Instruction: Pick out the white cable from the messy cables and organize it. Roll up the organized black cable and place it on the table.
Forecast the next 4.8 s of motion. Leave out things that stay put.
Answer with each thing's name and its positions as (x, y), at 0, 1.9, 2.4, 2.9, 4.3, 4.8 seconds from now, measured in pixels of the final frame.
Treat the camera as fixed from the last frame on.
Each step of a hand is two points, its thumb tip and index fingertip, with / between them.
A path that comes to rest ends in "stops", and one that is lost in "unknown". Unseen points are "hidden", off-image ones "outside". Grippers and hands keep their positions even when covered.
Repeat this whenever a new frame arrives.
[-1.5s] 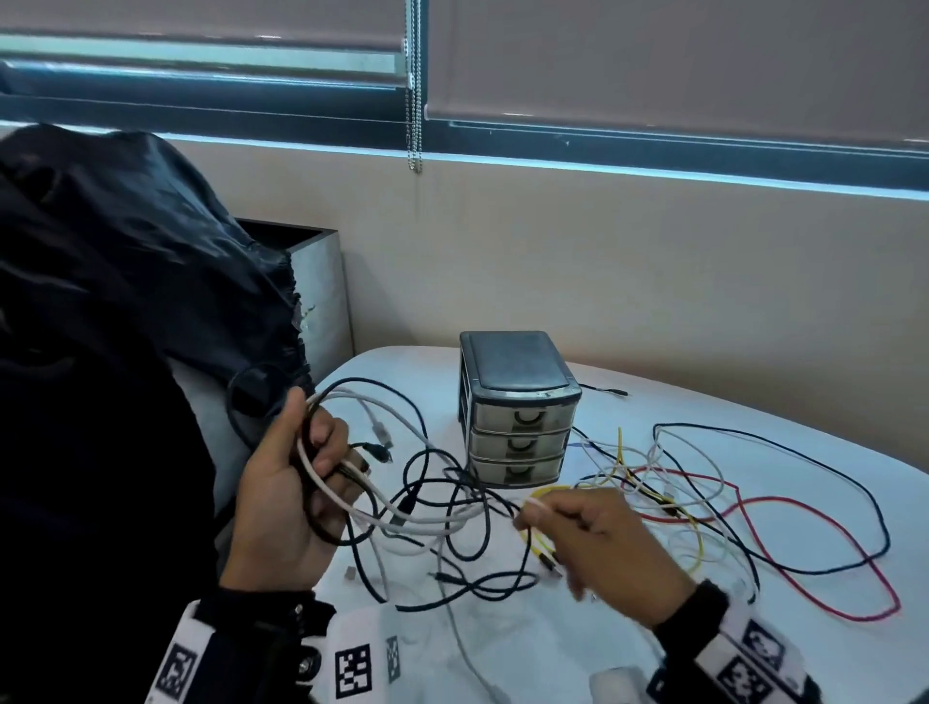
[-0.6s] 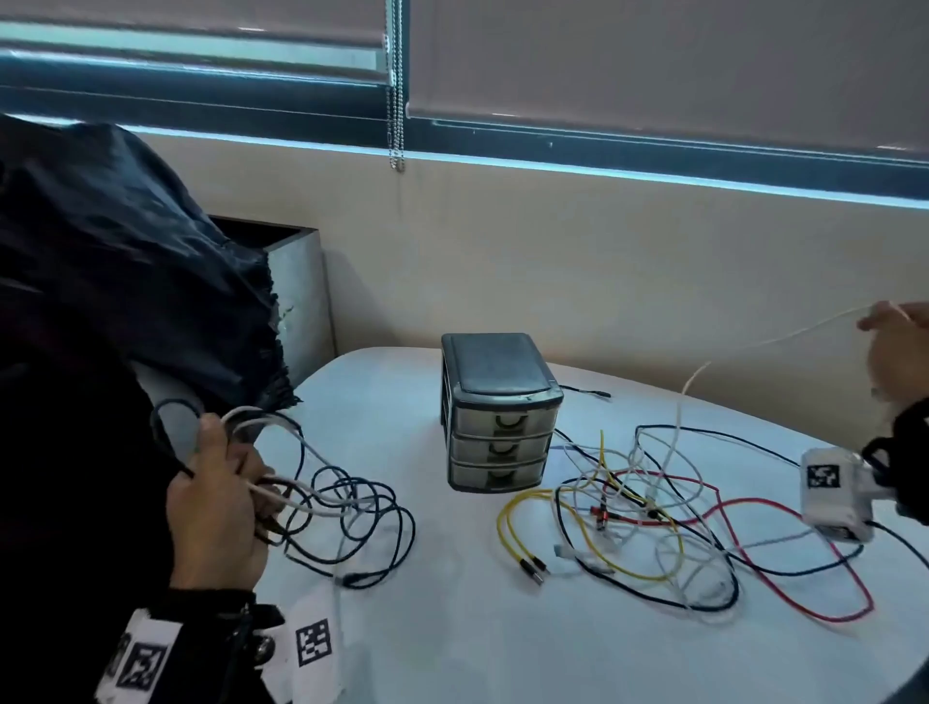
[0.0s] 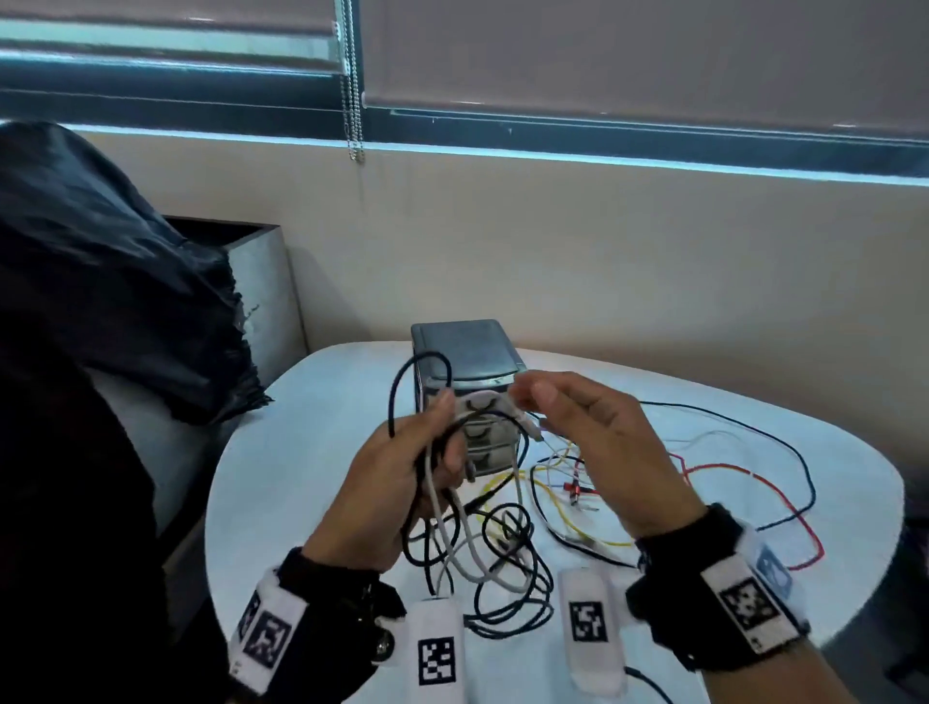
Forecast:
grey-white cable: (472, 508) hidden hidden (487, 543) (526, 433) (577, 356)
black USB cable: (443, 450) hidden hidden (415, 538) (405, 515) (359, 521)
thin black cable: (508, 573) hidden hidden (469, 523) (467, 490) (388, 470)

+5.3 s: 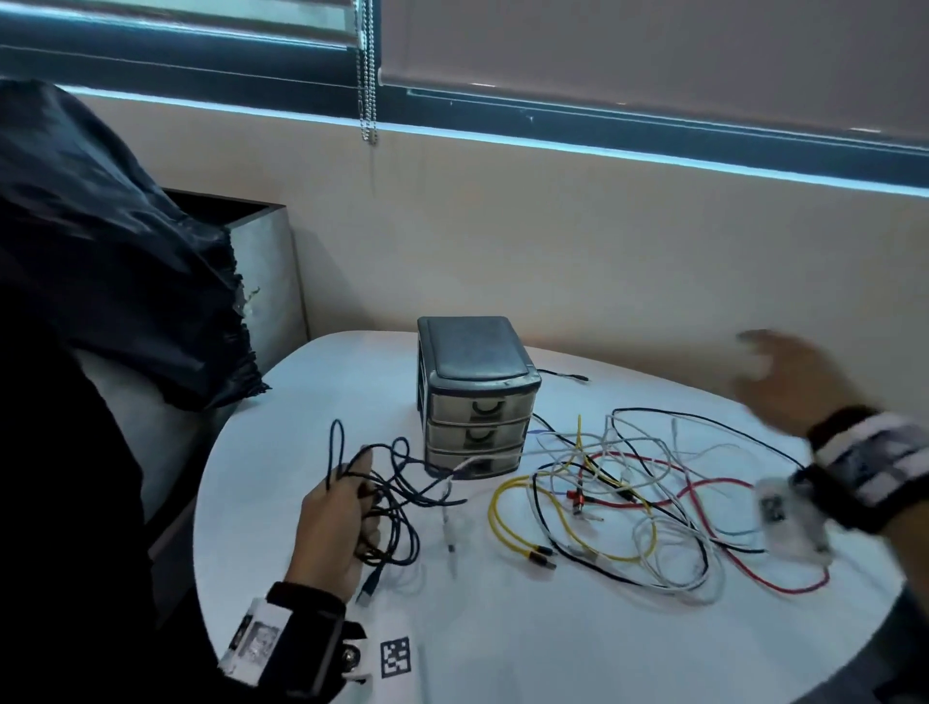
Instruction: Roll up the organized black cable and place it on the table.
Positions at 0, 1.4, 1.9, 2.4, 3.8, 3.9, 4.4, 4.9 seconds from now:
black USB cable: (370, 508) (436, 513) (464, 252) (471, 63) (553, 409) (504, 532) (589, 642) (533, 612)
thin black cable: (406, 479) (497, 535) (373, 576) (439, 598) stops
left hand: (370, 457)/(360, 489) (486, 441)/(512, 448) (509, 166)/(519, 207) outside (621, 320)/(556, 418) (595, 372)/(546, 494) (501, 652)/outside (483, 608)/(466, 680)
right hand: (694, 391)/(695, 356) (496, 491)/(495, 424) (488, 424)/(509, 359) (639, 287)/(627, 291) (569, 407)/(569, 335) (534, 453)/(557, 334) (672, 603)/(662, 631) (581, 609)/(573, 601)

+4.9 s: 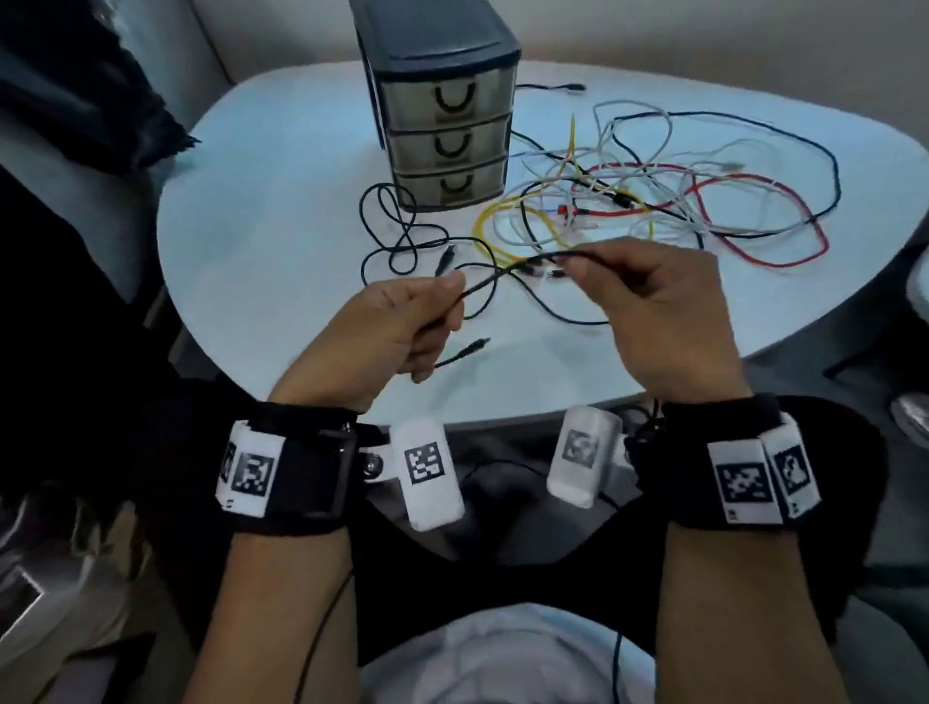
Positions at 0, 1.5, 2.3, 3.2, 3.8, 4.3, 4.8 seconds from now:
black USB cable: (515, 266) (505, 232) (400, 261) (478, 271) (458, 290) (467, 286) (458, 273)
left hand: (462, 271)/(451, 331) (462, 192)/(533, 224) (350, 195)/(403, 182) (450, 264)/(508, 277) (443, 254)/(495, 294) (406, 212)/(434, 278) (403, 192)/(449, 252)
right hand: (567, 259)/(559, 248) (545, 211)/(541, 219) (462, 360)/(464, 385) (538, 168)/(525, 198) (494, 264)/(497, 307) (497, 257)/(489, 261) (485, 248)/(474, 214)

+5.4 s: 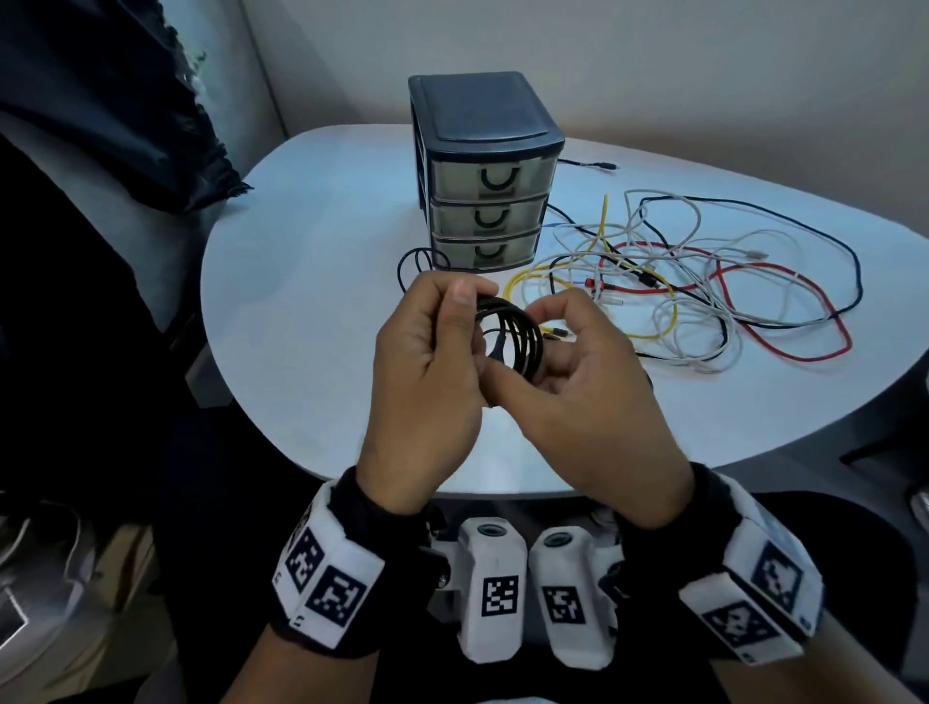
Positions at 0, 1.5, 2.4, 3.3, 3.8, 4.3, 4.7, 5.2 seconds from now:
black USB cable: (504, 341) (434, 365) (333, 329) stops
thin black cable: (421, 264) (421, 264) (421, 264) (488, 333) (497, 335) (491, 344) (541, 298) (599, 348)
left hand: (459, 280)/(500, 298) (415, 343)/(435, 339) (276, 356)/(275, 353) (502, 372)/(525, 343) (542, 383)/(534, 397) (523, 432)/(552, 410) (489, 229)/(498, 280) (530, 260)/(557, 317)
right hand: (466, 358)/(509, 330) (464, 349)/(465, 354) (412, 355)/(423, 328) (530, 391)/(527, 393) (536, 447)/(539, 411) (549, 438)/(564, 442) (594, 278)/(576, 277) (587, 284)/(562, 315)

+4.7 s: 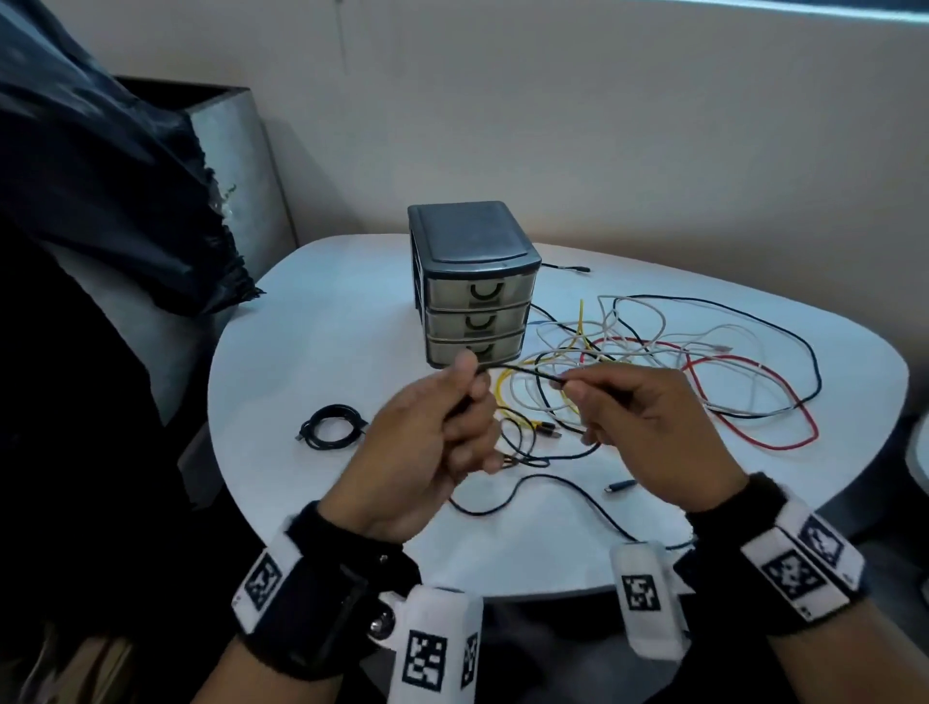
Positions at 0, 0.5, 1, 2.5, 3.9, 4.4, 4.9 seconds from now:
thin black cable: (520, 421) (568, 478) (473, 477) (531, 393) (537, 427) (544, 421) (536, 413)
left hand: (476, 352)/(485, 398) (512, 380)/(537, 429) (474, 367)/(497, 354) (375, 322)/(408, 346) (505, 408)/(478, 451) (509, 402)/(468, 462) (511, 397)/(486, 452)
right hand: (570, 387)/(553, 387) (558, 409)/(539, 433) (477, 497)/(462, 518) (571, 463)/(569, 441) (565, 421)/(547, 416) (540, 456)/(537, 399) (607, 393)/(553, 405)

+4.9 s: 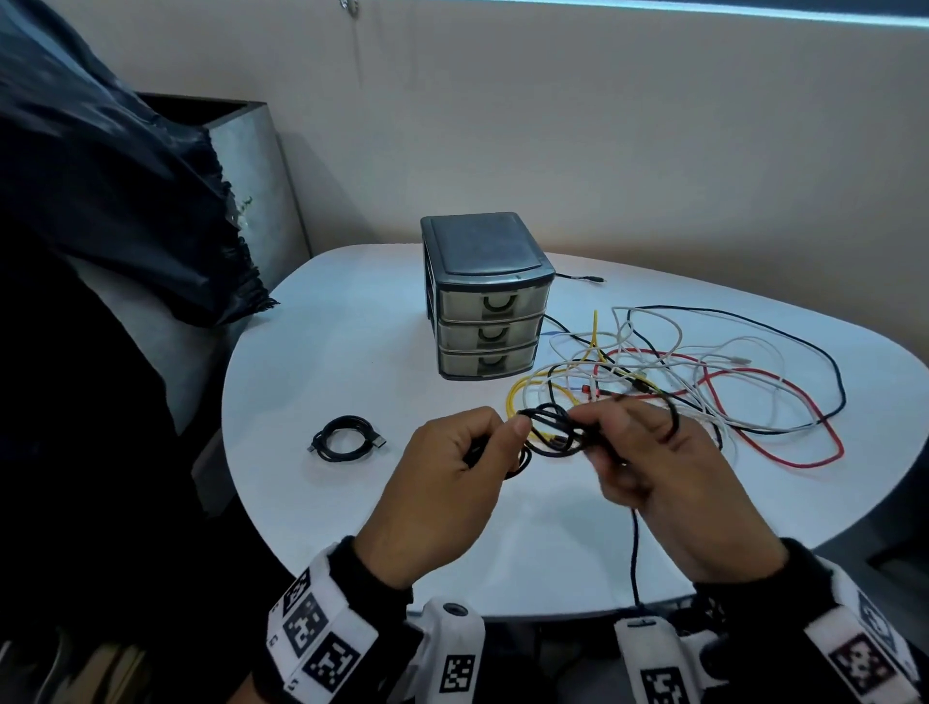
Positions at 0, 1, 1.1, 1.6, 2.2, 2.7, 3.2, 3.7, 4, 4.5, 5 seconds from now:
thin black cable: (552, 431) (560, 527) (560, 531) (525, 486) (492, 457) (469, 401) (501, 453) (363, 349) (501, 441) (500, 444) (519, 449)
left hand: (526, 416)/(501, 471) (556, 497)/(504, 525) (552, 492)/(500, 531) (492, 438)/(469, 496) (477, 435)/(448, 457) (349, 406)/(321, 429) (517, 442)/(479, 465) (271, 281)/(281, 338) (533, 422)/(497, 456) (473, 413)/(436, 443) (513, 433)/(486, 472)
right hand: (628, 416)/(570, 424) (561, 496)/(553, 502) (563, 501)/(552, 509) (540, 488)/(521, 484) (529, 507)/(568, 522) (737, 348)/(775, 382) (535, 465)/(534, 467) (567, 532)/(587, 594) (527, 486)/(515, 404) (551, 485)/(574, 501) (539, 466)/(543, 537)

